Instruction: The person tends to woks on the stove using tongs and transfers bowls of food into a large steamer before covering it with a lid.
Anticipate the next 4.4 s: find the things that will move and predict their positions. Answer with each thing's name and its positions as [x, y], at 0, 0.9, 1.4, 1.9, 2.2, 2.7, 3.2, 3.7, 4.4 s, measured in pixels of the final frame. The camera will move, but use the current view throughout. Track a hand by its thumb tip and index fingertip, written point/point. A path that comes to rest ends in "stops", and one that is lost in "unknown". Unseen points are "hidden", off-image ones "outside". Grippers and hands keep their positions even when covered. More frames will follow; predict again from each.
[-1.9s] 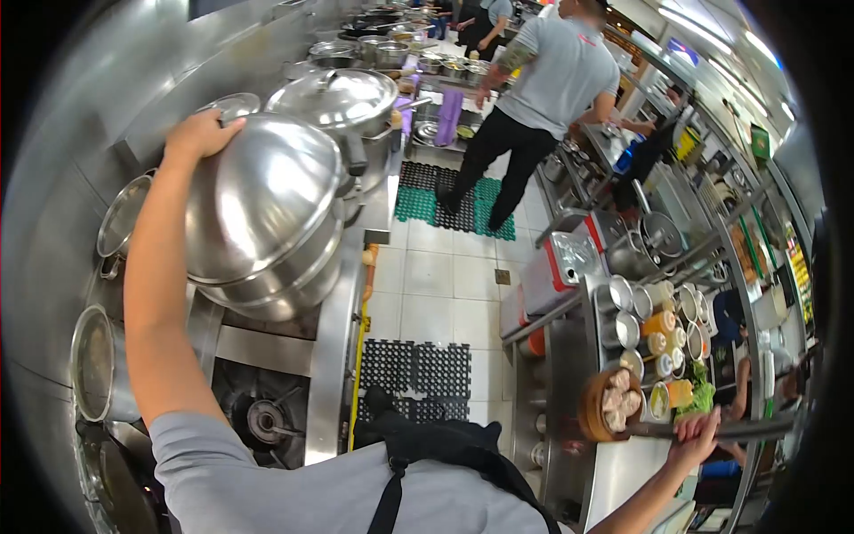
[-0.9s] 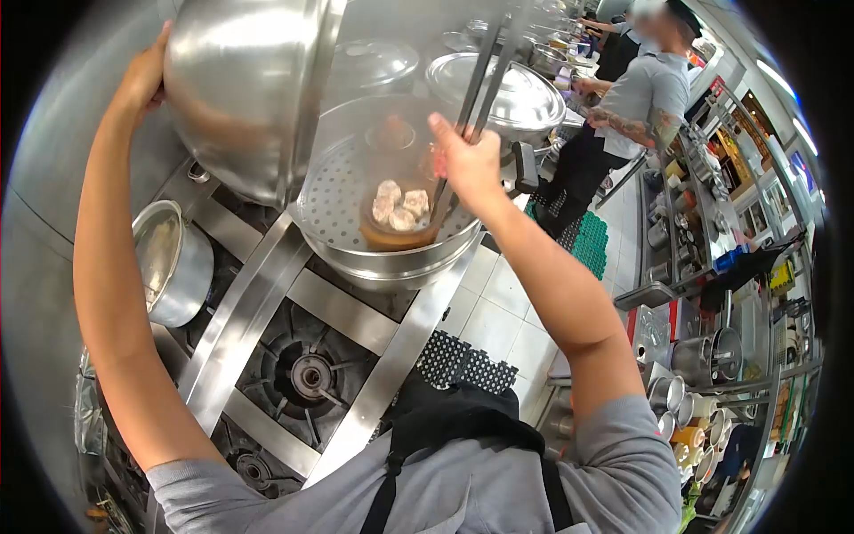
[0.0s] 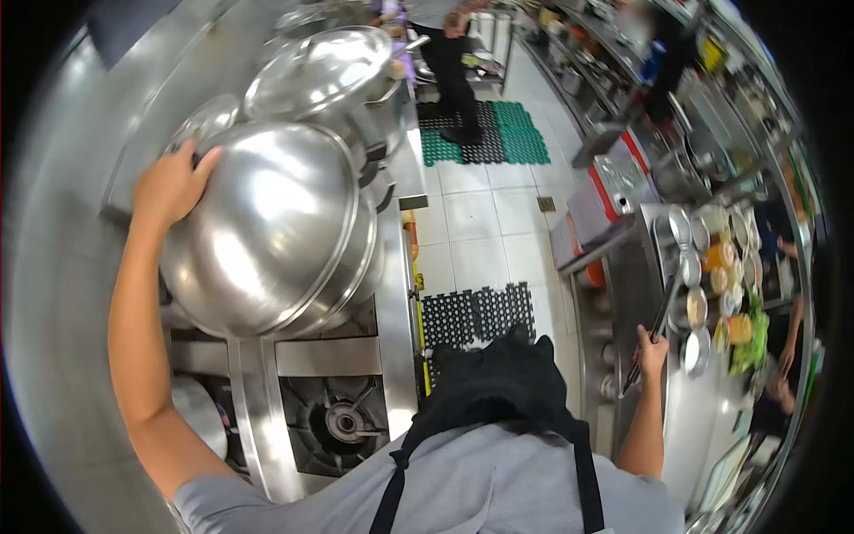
domed steel steamer lid: [258, 227] [251, 220] [265, 189] hidden hidden hidden hidden hidden hidden
long metal tongs: [658, 328] [612, 412] [589, 480] [592, 505] outside outside outside outside outside
left hand: [216, 147]/[191, 153] [212, 141]/[190, 136] [234, 123]/[219, 145] [578, 453]/[583, 452] outside unknown
right hand: [641, 322]/[641, 340] [603, 439]/[608, 448] [581, 505]/[582, 509] [568, 520]/[562, 524] outside outside outside outside outside

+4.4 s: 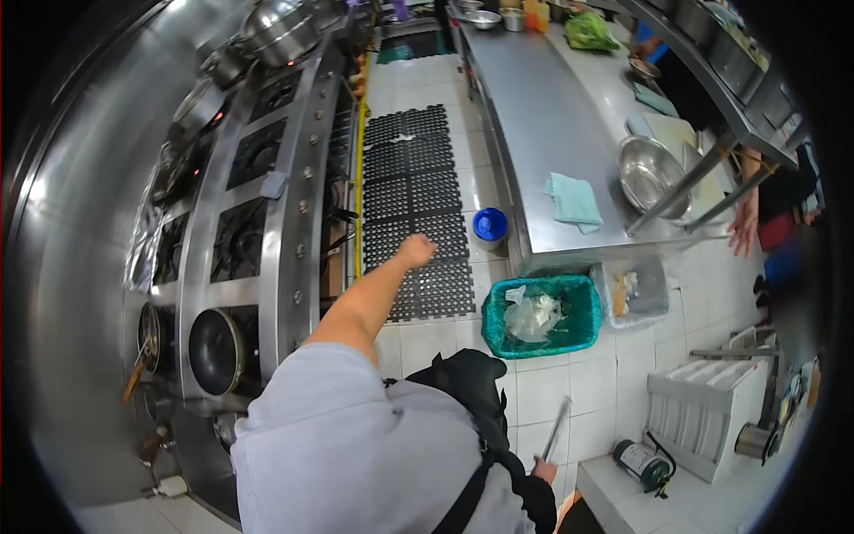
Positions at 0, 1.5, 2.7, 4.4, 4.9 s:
long metal tongs: [555, 434] [308, 172] [388, 215] [550, 370] [632, 342]
left hand: [434, 244]/[428, 246] [359, 269]/[354, 278] [407, 197]/[407, 190] [525, 351]/[527, 340] [606, 339]/[600, 330]
right hand: [535, 453]/[540, 461] [334, 72]/[335, 78] [369, 135]/[368, 134] [432, 466]/[427, 461] [518, 497]/[511, 498]

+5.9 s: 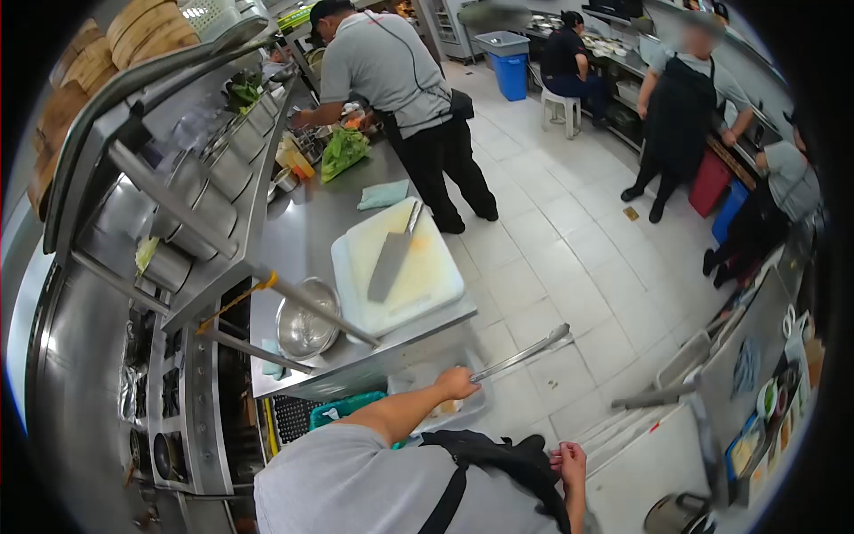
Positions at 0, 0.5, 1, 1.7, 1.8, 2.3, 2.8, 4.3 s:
long metal tongs: [515, 358] [600, 216] [667, 119] [635, 98] [608, 105] [549, 84] [560, 104] [474, 67]
left hand: [477, 385]/[465, 382] [584, 258]/[571, 265] [648, 150]/[644, 135] [539, 163]/[534, 166] [549, 132]/[545, 136] [522, 119]/[521, 124] [490, 113]/[486, 118] [433, 72]/[432, 73]
right hand: [563, 440]/[560, 441] [592, 285]/[590, 281] [651, 149]/[653, 147] [633, 113]/[634, 118] [613, 116]/[617, 122] [564, 84]/[570, 87] [569, 103]/[566, 107] [473, 65]/[475, 68]

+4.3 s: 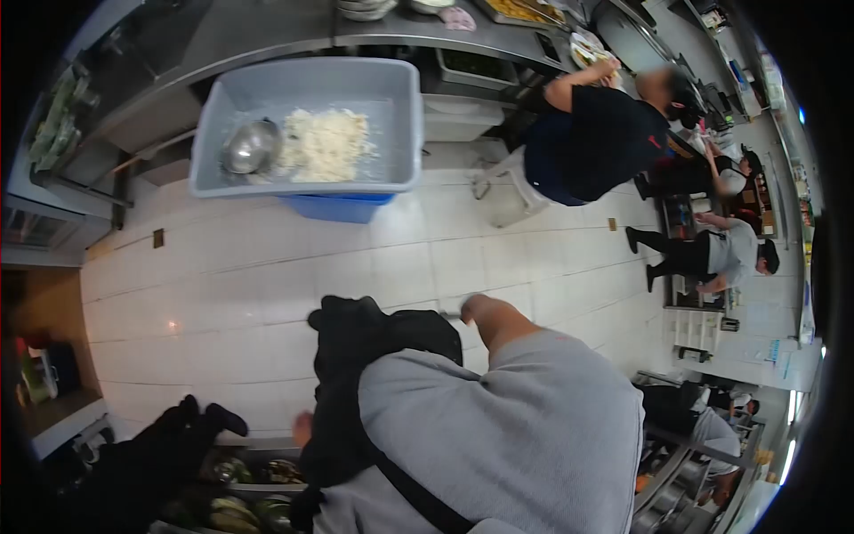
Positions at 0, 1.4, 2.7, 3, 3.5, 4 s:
long metal tongs: [451, 315] [93, 254] [69, 443] [66, 460] [99, 519] [93, 491]
left hand: [309, 409]/[306, 411] [153, 402]/[156, 404] [92, 464]/[93, 461] [89, 492]/[91, 487] [121, 501]/[123, 498] [136, 529]/[139, 529]
right hand: [461, 320]/[465, 316] [100, 252]/[104, 245] [51, 430]/[51, 426] [57, 447]/[55, 442] [92, 510]/[92, 506] [91, 487]/[89, 485]

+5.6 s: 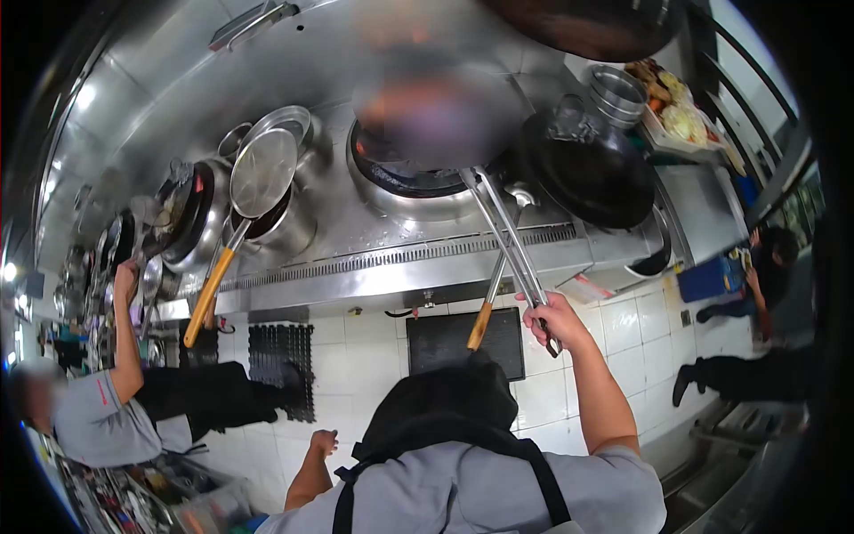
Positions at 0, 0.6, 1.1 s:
long metal tongs: [511, 254] [514, 229] [489, 235]
left hand: [338, 429]/[337, 434] [370, 392]/[369, 396] [336, 409]/[340, 413]
right hand: [535, 313]/[521, 299] [551, 276]/[536, 274] [526, 271]/[511, 279]

